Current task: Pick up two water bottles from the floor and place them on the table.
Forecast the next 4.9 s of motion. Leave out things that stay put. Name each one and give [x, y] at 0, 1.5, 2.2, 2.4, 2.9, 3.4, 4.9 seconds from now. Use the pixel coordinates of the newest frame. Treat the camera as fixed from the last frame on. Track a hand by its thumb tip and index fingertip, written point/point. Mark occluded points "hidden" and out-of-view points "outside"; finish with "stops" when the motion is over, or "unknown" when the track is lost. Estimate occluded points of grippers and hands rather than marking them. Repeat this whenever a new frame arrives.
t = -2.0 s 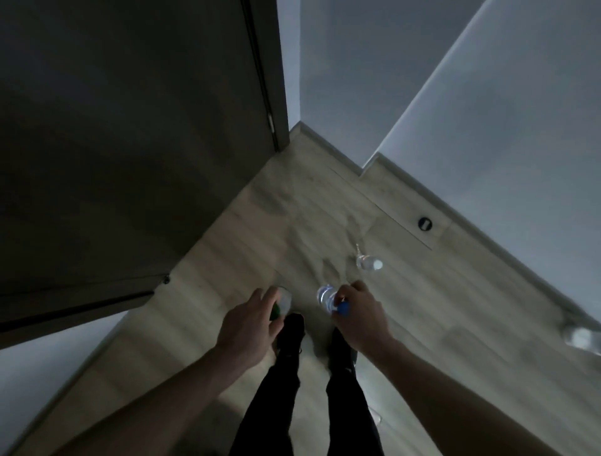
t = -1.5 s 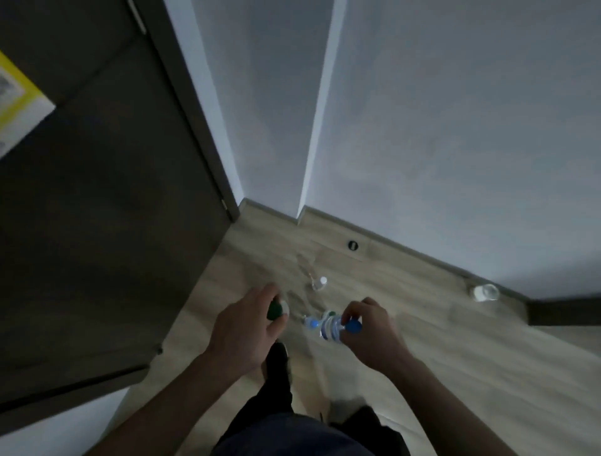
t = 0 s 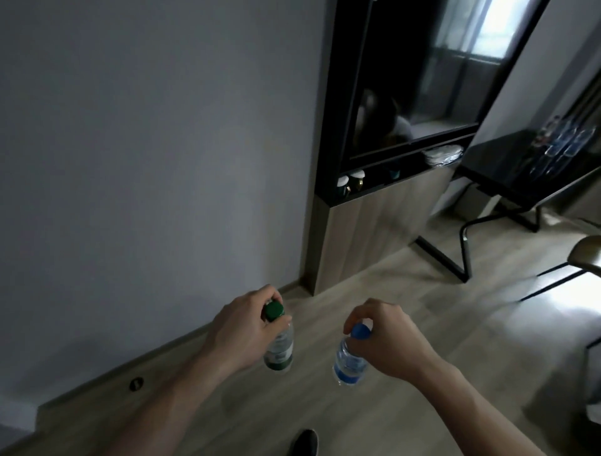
green-capped water bottle: [278, 340] [561, 200] [586, 152] [594, 151] outside [589, 136] [572, 131]
small blue-capped water bottle: [352, 357] outside outside outside outside outside [596, 130]
left hand: [290, 316]/[274, 313] [542, 197]/[531, 193] [580, 154]/[570, 151] [587, 152]/[577, 150] [594, 145]/[590, 143] [578, 139]/[569, 141] [561, 138]/[560, 136]
right hand: [350, 345]/[345, 337] [597, 216]/[595, 213] outside outside outside outside [586, 138]/[585, 137]

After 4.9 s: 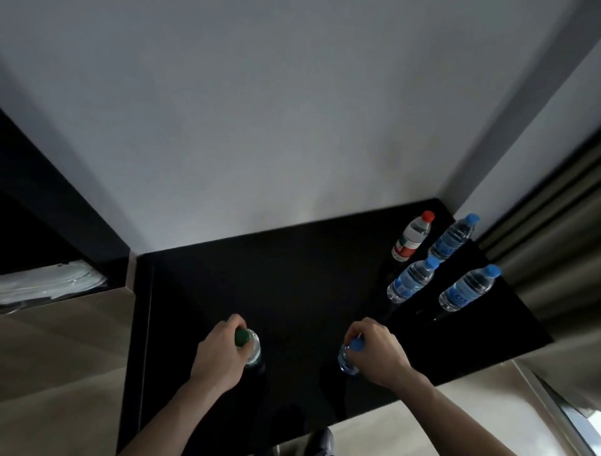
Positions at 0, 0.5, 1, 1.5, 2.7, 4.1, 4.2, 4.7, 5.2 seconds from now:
green-capped water bottle: [250, 347] [273, 330] [343, 293] [376, 277] [354, 281] hidden hidden hidden hidden
small blue-capped water bottle: [351, 356] [369, 345] [421, 314] [431, 311] [412, 320] hidden hidden hidden hidden
left hand: [256, 337]/[248, 334] [277, 321]/[267, 320] [339, 285]/[334, 283] [370, 266]/[360, 263] [226, 353]/[219, 326] unknown
right hand: [351, 351]/[348, 347] [372, 338]/[370, 333] [414, 312]/[410, 310] [418, 309]/[416, 307] [293, 339]/[282, 309] outside outside unknown

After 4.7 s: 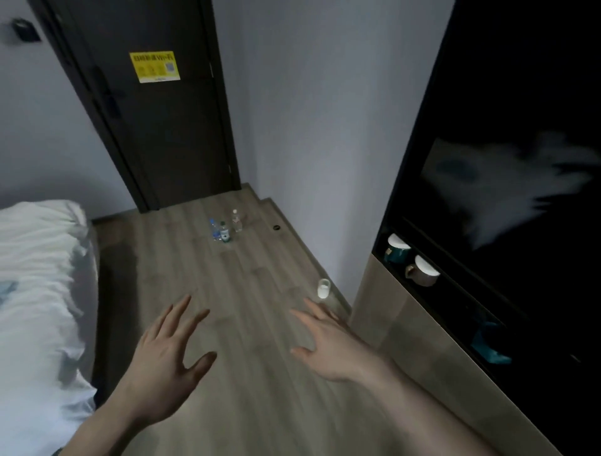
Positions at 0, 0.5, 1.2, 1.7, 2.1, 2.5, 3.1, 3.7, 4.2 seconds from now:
small blue-capped water bottle: [215, 230] [215, 230] [215, 230] [215, 230] [215, 230] [215, 230] [215, 230] [217, 229] [203, 203]
green-capped water bottle: [224, 232] [224, 232] [224, 232] [224, 232] [224, 232] [224, 232] [224, 232] [223, 232] [222, 206]
left hand: [213, 356]/[209, 312] [172, 249]/[168, 222] [153, 177]/[154, 162] [161, 153]/[160, 142] [173, 146]/[173, 138] [181, 156]/[185, 153] [206, 204]/[209, 202] [216, 218]/[218, 218] [205, 190]/[205, 189]
right hand: [289, 346]/[289, 304] [229, 239]/[234, 215] [191, 175]/[199, 163] [199, 152]/[202, 145] [201, 145]/[207, 137] [202, 154]/[209, 152] [218, 202]/[221, 203] [220, 220]/[222, 220] [218, 191]/[220, 192]

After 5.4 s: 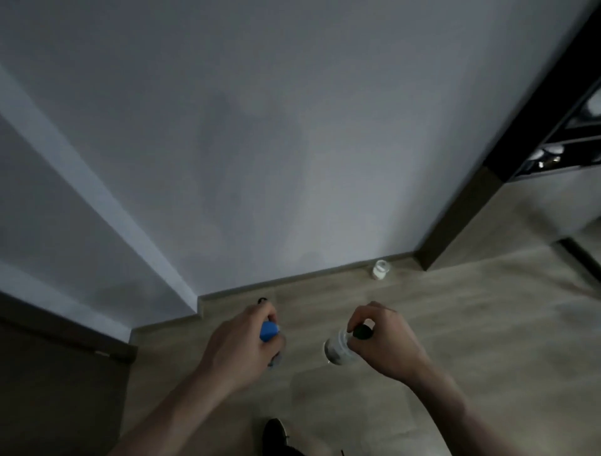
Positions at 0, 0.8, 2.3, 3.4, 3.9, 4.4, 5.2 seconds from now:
small blue-capped water bottle: [272, 342] [586, 356] outside outside outside outside outside
green-capped water bottle: [344, 345] outside outside outside outside outside outside
left hand: [279, 335]/[268, 331] outside outside outside outside outside outside
right hand: [349, 341]/[347, 334] outside outside outside outside outside outside

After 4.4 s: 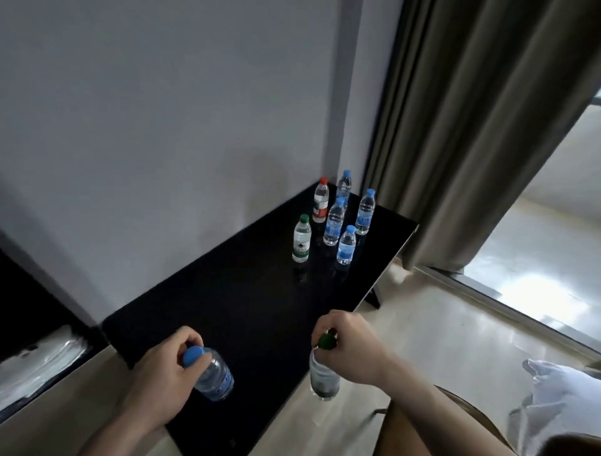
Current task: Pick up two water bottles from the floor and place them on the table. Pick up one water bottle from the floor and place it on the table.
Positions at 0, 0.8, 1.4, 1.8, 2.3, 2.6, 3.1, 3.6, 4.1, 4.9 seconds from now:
small blue-capped water bottle: [210, 373] [238, 293] [259, 255] [271, 247] [278, 235] [277, 235] [273, 237] [273, 237] hidden hidden
green-capped water bottle: [325, 369] [309, 288] [280, 240] [283, 228] [292, 227] [292, 226] [292, 220] [292, 220] hidden hidden
left hand: [208, 357]/[201, 350] [243, 264]/[237, 263] [262, 229]/[258, 227] [276, 220]/[272, 218] [282, 210]/[276, 208] [279, 211]/[271, 206] [265, 230]/[259, 217] [197, 335]/[181, 307] outside unknown
right hand: [321, 353]/[315, 345] [308, 253]/[304, 251] [284, 207]/[280, 207] [286, 198]/[282, 198] [293, 197]/[289, 197] [294, 196]/[288, 195] [290, 202]/[283, 196] [233, 296]/[210, 274] [102, 441]/[47, 432] unknown

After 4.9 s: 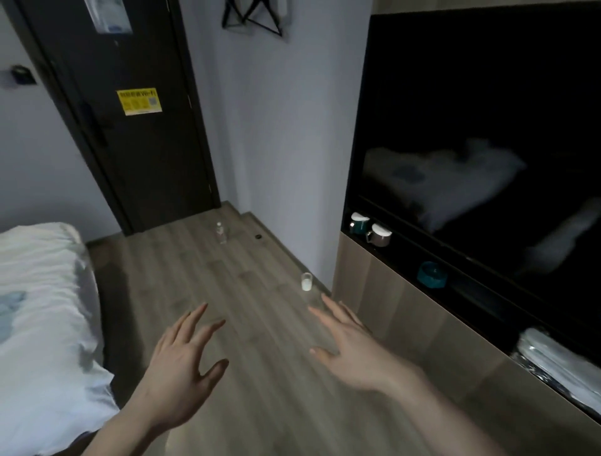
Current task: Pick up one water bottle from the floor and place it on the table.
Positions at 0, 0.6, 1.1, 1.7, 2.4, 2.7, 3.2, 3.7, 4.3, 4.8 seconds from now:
clear white-capped water bottle: [221, 232] [221, 232] [221, 232] [221, 232] [221, 232] [221, 232] [221, 232] [221, 232] [215, 219] [207, 171]
left hand: [228, 366]/[225, 328] [184, 240]/[180, 226] [149, 206]/[142, 192] [158, 169]/[158, 157] [167, 155]/[164, 144] [166, 152]/[165, 144] [171, 175]/[173, 173] [192, 211]/[194, 209] [195, 202]/[198, 201] [193, 156]/[198, 155]
right hand: [311, 348]/[311, 301] [238, 240]/[240, 221] [194, 195]/[196, 182] [190, 167]/[195, 159] [198, 155]/[198, 148] [195, 153]/[196, 148] [200, 178]/[204, 177] [211, 217]/[216, 215] [212, 208]/[213, 207] [200, 157]/[202, 157]

